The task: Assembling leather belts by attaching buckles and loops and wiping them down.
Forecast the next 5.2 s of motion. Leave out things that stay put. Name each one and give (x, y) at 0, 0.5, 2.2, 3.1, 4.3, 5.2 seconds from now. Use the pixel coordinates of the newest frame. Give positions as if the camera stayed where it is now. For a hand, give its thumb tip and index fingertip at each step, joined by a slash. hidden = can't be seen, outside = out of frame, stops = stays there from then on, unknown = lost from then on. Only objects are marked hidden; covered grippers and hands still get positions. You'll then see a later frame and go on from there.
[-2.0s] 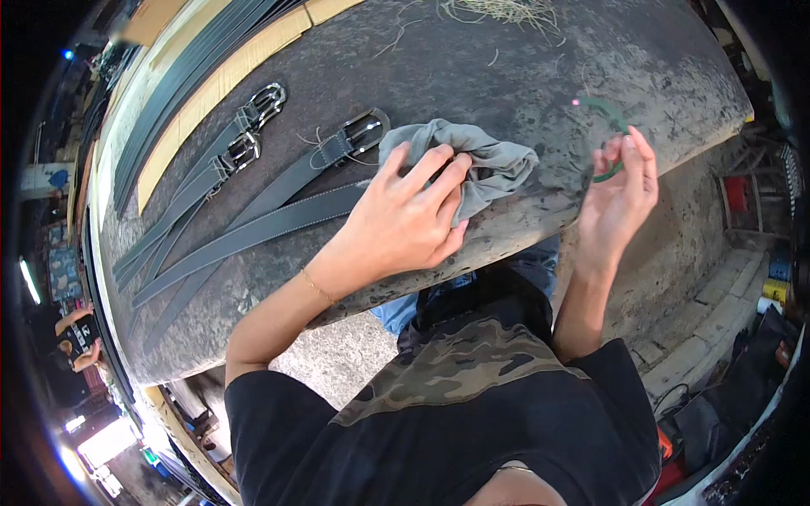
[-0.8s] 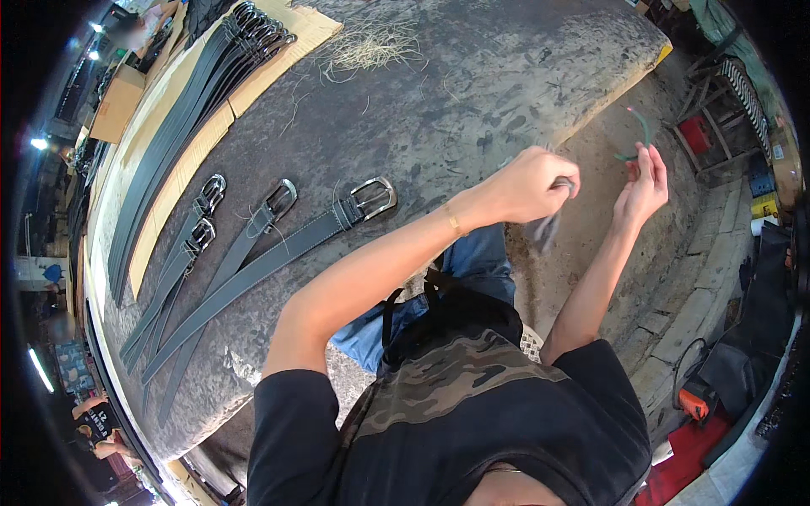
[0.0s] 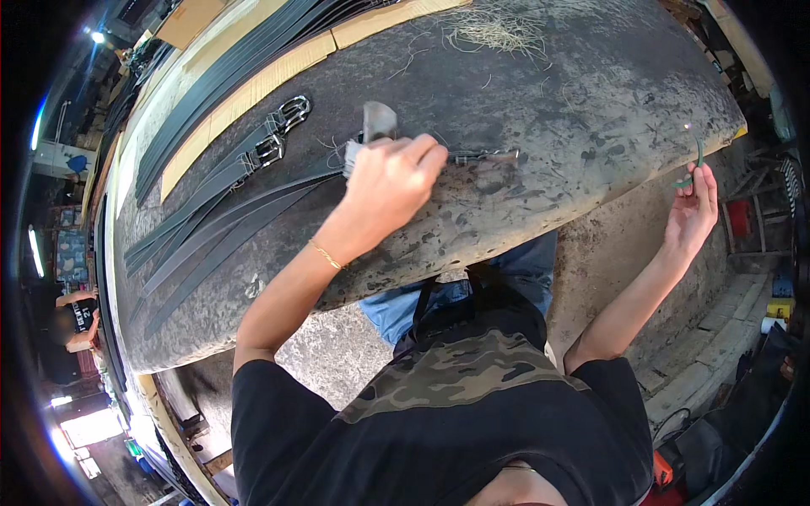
gray cloth: (375, 129) (399, 157) (404, 156) (435, 106) (397, 151) (405, 145)
curved green incense coil piece: (700, 152) (561, 115) (513, 155) (543, 137) (577, 135) (578, 136)
black leather belt with buckle: (294, 192) (304, 201) (336, 174) (353, 175) (307, 205) (308, 203)
left hand: (437, 167)/(433, 162) (459, 195)/(460, 148) (465, 177)/(461, 170) (468, 49)/(457, 48) (448, 191)/(453, 182) (453, 187)/(457, 178)
right hand: (702, 176)/(701, 164) (569, 132)/(567, 116) (519, 161)/(524, 159) (551, 146)/(553, 141) (583, 140)/(582, 132) (583, 143)/(582, 134)

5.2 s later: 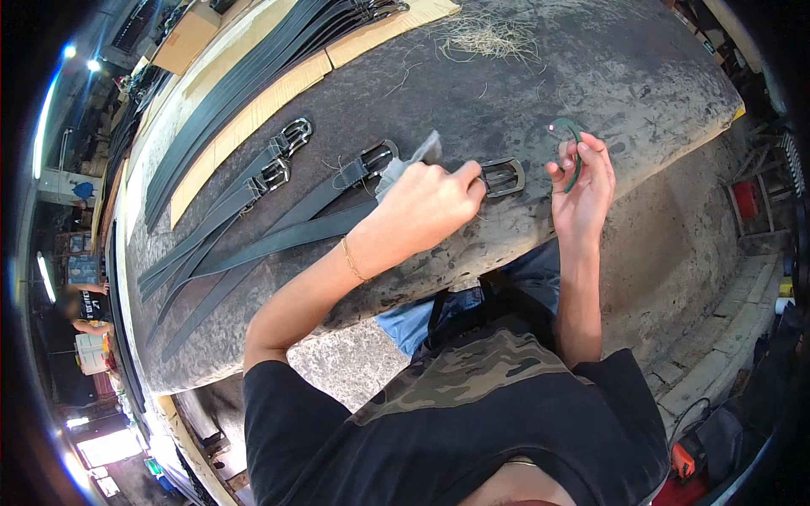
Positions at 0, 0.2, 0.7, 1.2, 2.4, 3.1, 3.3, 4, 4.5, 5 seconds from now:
gray cloth: (408, 162) (411, 164) (409, 164) (404, 169) (439, 197) (428, 201) (426, 209) (424, 214) (417, 203) (424, 57)
curved green incense coil piece: (577, 139) (578, 140) (575, 139) (544, 132) (533, 132) (528, 176) (527, 182) (522, 188) (532, 173) (637, 173)
black leather belt with buckle: (316, 228) (318, 228) (316, 226) (311, 229) (317, 231) (329, 228) (333, 228) (338, 230) (331, 227) (341, 228)
left hand: (458, 200)/(461, 191) (459, 202)/(462, 193) (465, 194)/(463, 184) (467, 197)/(469, 183) (450, 207)/(450, 198) (442, 207)/(438, 202) (440, 214)/(436, 204) (438, 218)/(436, 208) (434, 202)/(429, 193) (454, 18)/(461, 8)
right hand: (582, 145)/(581, 136) (584, 146)/(583, 137) (581, 142)/(579, 132) (548, 135)/(544, 126) (539, 141)/(541, 133) (537, 187)/(543, 181) (530, 194)/(537, 188) (529, 199)/(535, 195) (542, 184)/(547, 178) (641, 194)/(646, 186)

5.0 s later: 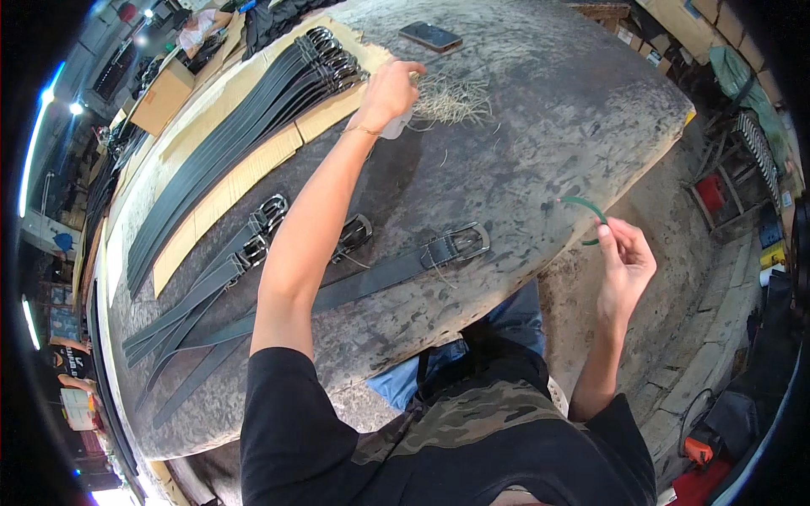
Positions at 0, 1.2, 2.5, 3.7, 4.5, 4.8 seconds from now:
gray cloth: (395, 124) (429, 240) (372, 250) (403, 263) (379, 286) (371, 294)
curved green incense coil piece: (597, 211) (626, 206) (470, 214) (496, 200) (508, 170) (480, 216)
black leather belt with buckle: (329, 295) (319, 294) (312, 298) (313, 287) (296, 306) (315, 300)
left hand: (420, 84)/(427, 73) (430, 281)/(454, 265) (428, 264)/(424, 260) (417, 242)/(409, 239) (430, 239)/(401, 247) (444, 278)/(434, 275)
right hand: (604, 229)/(608, 221) (636, 195)/(637, 192) (479, 217)/(475, 210) (505, 204)/(504, 194) (518, 183)/(516, 172) (490, 221)/(491, 214)

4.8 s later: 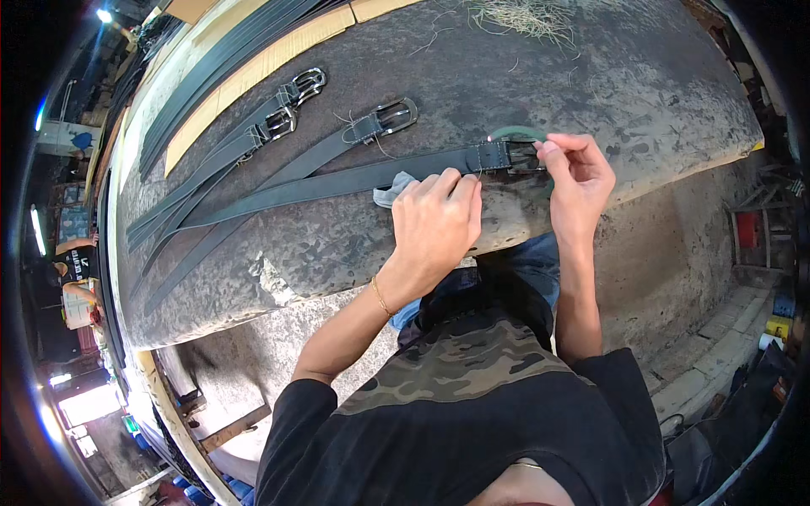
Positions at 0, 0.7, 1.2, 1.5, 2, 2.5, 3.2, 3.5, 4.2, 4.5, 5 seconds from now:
gray cloth: (395, 191) (396, 190) (395, 189) (460, 94) outside (447, 167) (463, 146) (462, 142) (463, 144) (450, 142) (299, 182)
curved green incense coil piece: (537, 135) (522, 161) (524, 158) (583, 137) (589, 112) (588, 96) (710, 164) (693, 155) (695, 155) (693, 153) (689, 150)
black leather belt with buckle: (329, 185) (341, 179) (340, 179) (312, 183) (312, 183) (322, 190) (335, 185) (340, 182) (342, 183) (319, 189) (335, 190)
left hand: (481, 192)/(470, 185) (472, 192)/(468, 186) (470, 190)/(466, 185) (483, 81)/(478, 77) outside (448, 226)/(467, 211) (469, 205)/(495, 171) (470, 205)/(495, 172) (465, 202)/(492, 172) (454, 198)/(477, 182) (288, 158)/(310, 152)
right hand: (547, 144)/(550, 137) (529, 170)/(533, 165) (533, 165)/(539, 163) (589, 145)/(591, 140) (592, 137)/(599, 127) (594, 131)/(598, 113) (707, 154)/(708, 146) (692, 149)/(694, 142) (697, 139)/(700, 128) (679, 126)/(684, 113) (532, 195)/(523, 144)

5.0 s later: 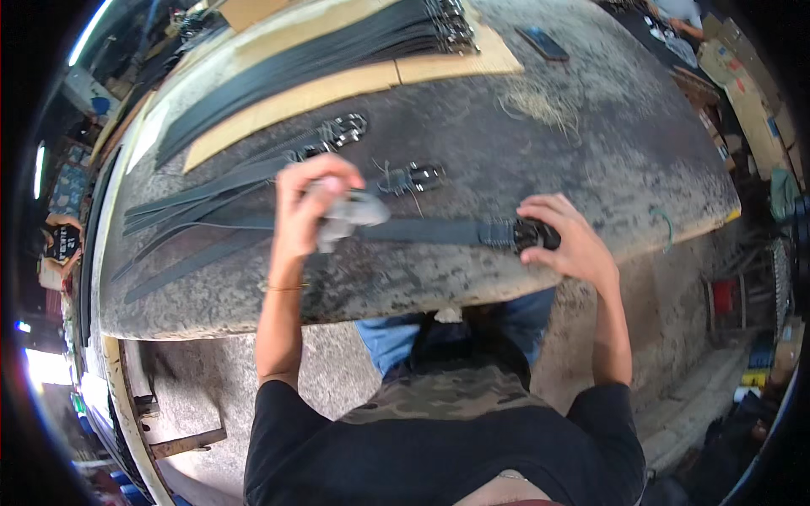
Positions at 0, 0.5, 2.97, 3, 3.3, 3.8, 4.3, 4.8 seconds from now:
gray cloth: (344, 215) (298, 294) (218, 454) (206, 464) (215, 400) hidden hidden hidden
black leather belt with buckle: (367, 230) (347, 214) (339, 203) (328, 206) (328, 204) (293, 169) (279, 54) (301, 86)
left hand: (344, 192)/(356, 191) (316, 351)/(295, 331) (313, 420)/(280, 420) (290, 425)/(263, 423) (270, 384)/(247, 371) (278, 200)/(269, 180) (108, 191)/(102, 182) (185, 150)/(183, 143)
right hand: (527, 259)/(525, 216) (539, 209)/(536, 201) (547, 201)/(542, 195) (543, 201)/(538, 195) (541, 207)/(538, 195) (561, 20)/(544, 35) outside/(484, 4) (477, 23)/(482, 29)

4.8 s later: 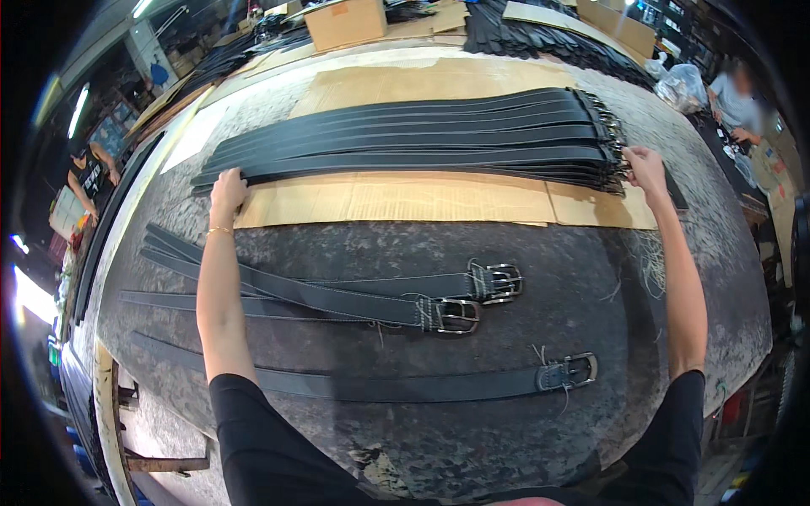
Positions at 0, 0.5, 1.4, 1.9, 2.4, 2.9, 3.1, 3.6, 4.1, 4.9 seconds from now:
gray cloth: hidden hidden (590, 386) (586, 398) (550, 373) (547, 372) (549, 371) (602, 392) (602, 395) (608, 393)
curved green incense coil piece: (721, 385) (721, 385) (721, 385) (716, 390) (734, 412) (727, 412) (717, 399) (708, 386) (685, 385) (689, 385)
black leather belt with buckle: (411, 159) (424, 149) (466, 141) stops
black leather belt with buckle: (361, 387) (361, 387) (361, 387) (361, 387) (361, 387) (361, 387) (361, 387) (440, 399) (449, 393) (460, 387)
left hand: (236, 180)/(234, 169) (291, 171)/(283, 164) (537, 410)/(572, 388) (550, 481)/(580, 456) (511, 387)/(512, 351) (510, 391)/(511, 354) (512, 389)/(513, 354) (570, 402)/(578, 396) (578, 412)/(581, 406) (577, 412)/(580, 408)
right hand: (621, 149)/(622, 157) (602, 156)/(612, 147) (747, 360)/(748, 349) (713, 383)/(718, 375) (736, 406)/(737, 399) (720, 421)/(720, 416) (712, 408)/(708, 407) (702, 399)/(699, 394) (682, 398)/(682, 392) (687, 399)/(686, 391)

